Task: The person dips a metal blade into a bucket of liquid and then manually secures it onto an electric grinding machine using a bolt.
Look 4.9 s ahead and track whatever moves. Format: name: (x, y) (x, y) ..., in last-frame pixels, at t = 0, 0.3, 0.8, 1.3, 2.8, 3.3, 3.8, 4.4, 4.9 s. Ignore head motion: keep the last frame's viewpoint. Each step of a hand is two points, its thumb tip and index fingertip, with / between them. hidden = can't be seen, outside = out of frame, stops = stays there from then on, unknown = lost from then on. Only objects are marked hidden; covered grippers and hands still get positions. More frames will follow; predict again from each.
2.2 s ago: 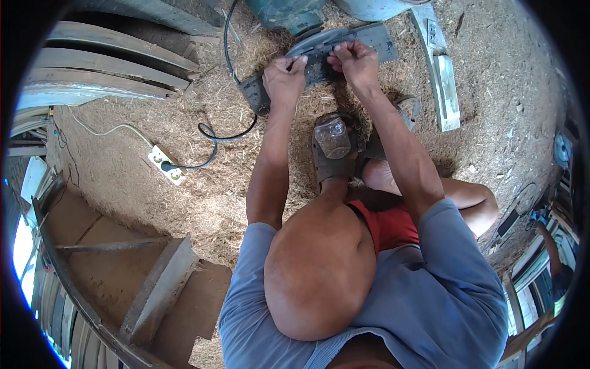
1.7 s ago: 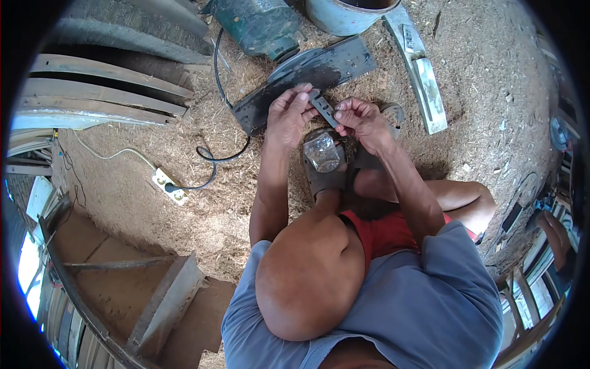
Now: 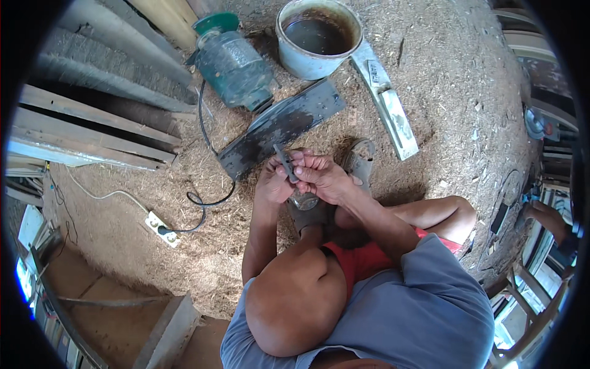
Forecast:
slotted metal planer blade: (286, 163) (285, 169) (287, 169) (304, 163) (392, 27) (368, 38) (365, 54) stops
slotted metal planer blade: (373, 71) (373, 71) (373, 71) (373, 71) (373, 71) (373, 71) (371, 75) (335, 13) (317, 56)
left hand: (277, 168)/(297, 156) (268, 164)/(289, 154) (267, 162)/(287, 157) (266, 166)/(293, 150) (303, 183)/(311, 176) (305, 183)/(313, 175) (304, 185)/(312, 177) (308, 181)/(316, 174) (306, 187)/(314, 176)
right hand: (297, 169)/(293, 170) (296, 174)/(289, 174) (296, 176)/(290, 176) (320, 166)/(316, 162) (392, 37)/(391, 39) (376, 49)/(378, 48) (372, 73)/(386, 66) (341, 19)/(341, 22) (320, 41)/(319, 36)

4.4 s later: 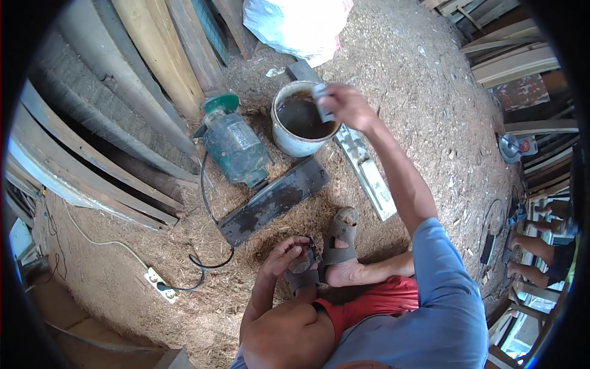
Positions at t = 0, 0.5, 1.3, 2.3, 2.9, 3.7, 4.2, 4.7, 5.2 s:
slotted metal planer blade: (323, 102) (306, 144) (281, 210) (313, 235) (354, 238) (359, 243) (369, 245) (419, 249) (441, 236)
left hand: (300, 247)/(307, 240) (299, 253)/(306, 242) (284, 219)/(280, 219) (304, 219)/(304, 212) (330, 216)/(331, 213) (333, 215)/(333, 211) (337, 203)/(340, 188) (359, 189)/(366, 174) (388, 188)/(390, 183)
right hand: (327, 103)/(327, 104) (309, 119)/(307, 113) (287, 207)/(292, 204) (325, 235)/(325, 230) (352, 234)/(352, 232) (356, 234)/(354, 234) (348, 230)/(348, 224) (386, 223)/(383, 213) (413, 216)/(410, 208)

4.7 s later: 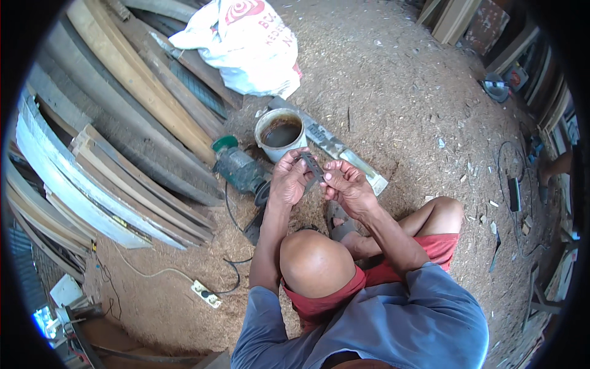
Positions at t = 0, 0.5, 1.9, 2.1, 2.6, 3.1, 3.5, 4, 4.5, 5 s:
slotted metal planer blade: (313, 167) (340, 160) (317, 176) (315, 179) (313, 184) (312, 191) (308, 208) (300, 208) (283, 208) (273, 207)
left hand: (303, 161)/(306, 151) (335, 156)/(338, 153) (312, 180)/(326, 172) (312, 183)/(323, 176) (303, 181)/(318, 178) (301, 184)/(306, 180) (301, 212)/(298, 213) (290, 215)/(288, 213) (276, 217)/(274, 218) (268, 214)/(267, 216)
right hand: (326, 176)/(325, 170) (352, 165)/(349, 161) (327, 184)/(326, 183) (326, 185)/(323, 184) (324, 190)/(323, 190) (323, 193)/(319, 193) (312, 205)/(320, 207) (307, 202)/(307, 207) (291, 203)/(292, 202) (281, 199)/(282, 200)

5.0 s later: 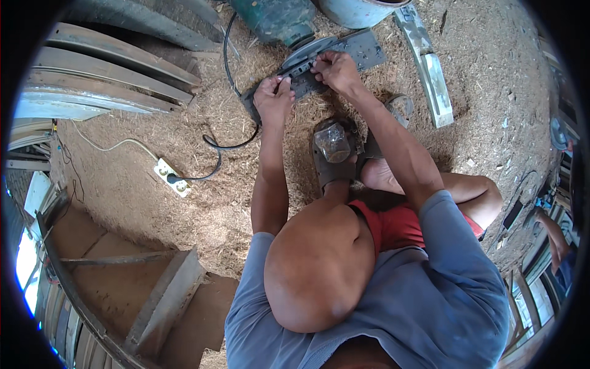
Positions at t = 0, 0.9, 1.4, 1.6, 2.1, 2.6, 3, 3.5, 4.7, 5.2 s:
slotted metal planer blade: (300, 70) (297, 69) (296, 69) (296, 69) (294, 69) (298, 68) (301, 65) (303, 63) stops
right hand: (315, 64)/(315, 65) (313, 61)/(312, 62) (310, 60)/(312, 61) (311, 59)/(313, 60) (308, 59)/(312, 63) (313, 57)/(314, 59) (317, 55)/(317, 58) (320, 54)/(320, 57) stops

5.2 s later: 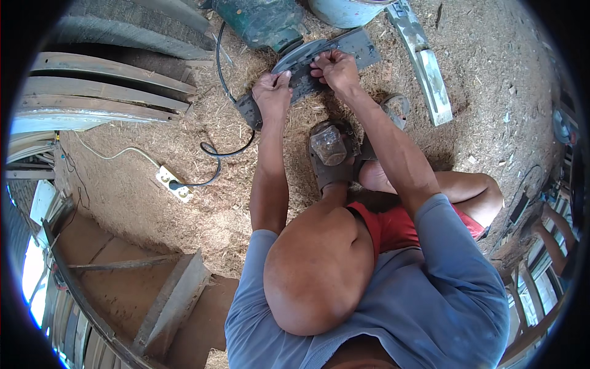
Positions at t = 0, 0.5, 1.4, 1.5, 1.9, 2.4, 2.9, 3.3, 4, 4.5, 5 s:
slotted metal planer blade: (300, 65) (300, 65) (300, 65) (300, 65) (300, 71) (342, 95) (327, 135) (336, 161) (311, 196) (267, 214) (268, 172)
left hand: (288, 72)/(286, 76) (288, 72)/(286, 74) (287, 73)/(286, 75) (288, 72)/(286, 74) (287, 76)/(284, 76) (312, 85)/(317, 68) (280, 119)/(290, 106) (299, 184)/(330, 123) (289, 203)/(312, 164) (231, 220)/(263, 190) (230, 165)/(236, 155)
right hand: (316, 57)/(316, 60) (317, 56)/(317, 60) (314, 57)/(316, 60) (313, 56)/(315, 59) (316, 62)/(317, 66) (361, 106)/(360, 104) (346, 151)/(341, 149) (356, 170)/(351, 169) (343, 206)/(337, 206) (294, 217)/(292, 219) (287, 179)/(289, 181)

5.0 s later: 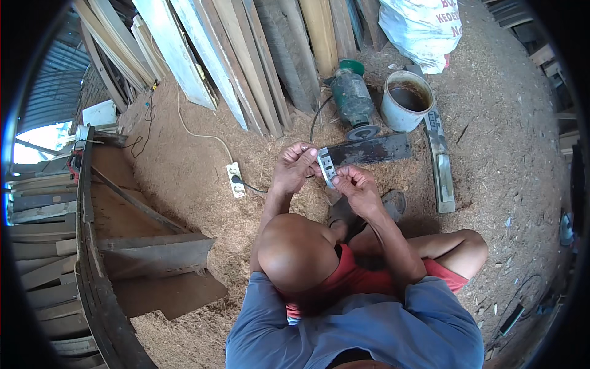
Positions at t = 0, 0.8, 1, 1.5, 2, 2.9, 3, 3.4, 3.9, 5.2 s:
slotted metal planer blade: (327, 168) (342, 147) (345, 147) (347, 148) (352, 148) (355, 147) (355, 148) (352, 162) (344, 160) hidden
left hand: (311, 153)/(316, 151) (337, 140)/(340, 135) (340, 142)/(343, 139) (340, 143)/(344, 138) (349, 144)/(351, 139) (351, 142)/(355, 139) (350, 143)/(354, 140) (336, 149)/(348, 136) (340, 159)/(355, 155) (311, 184)/(322, 177)
right hand: (335, 177)/(335, 179) (351, 162)/(349, 153) (354, 161)/(351, 152) (354, 159)/(352, 150) (357, 158)/(355, 151) (360, 155)/(359, 148) (360, 156)/(358, 149) (361, 169)/(359, 166) (353, 167)/(351, 166) (411, 108)/(414, 109)

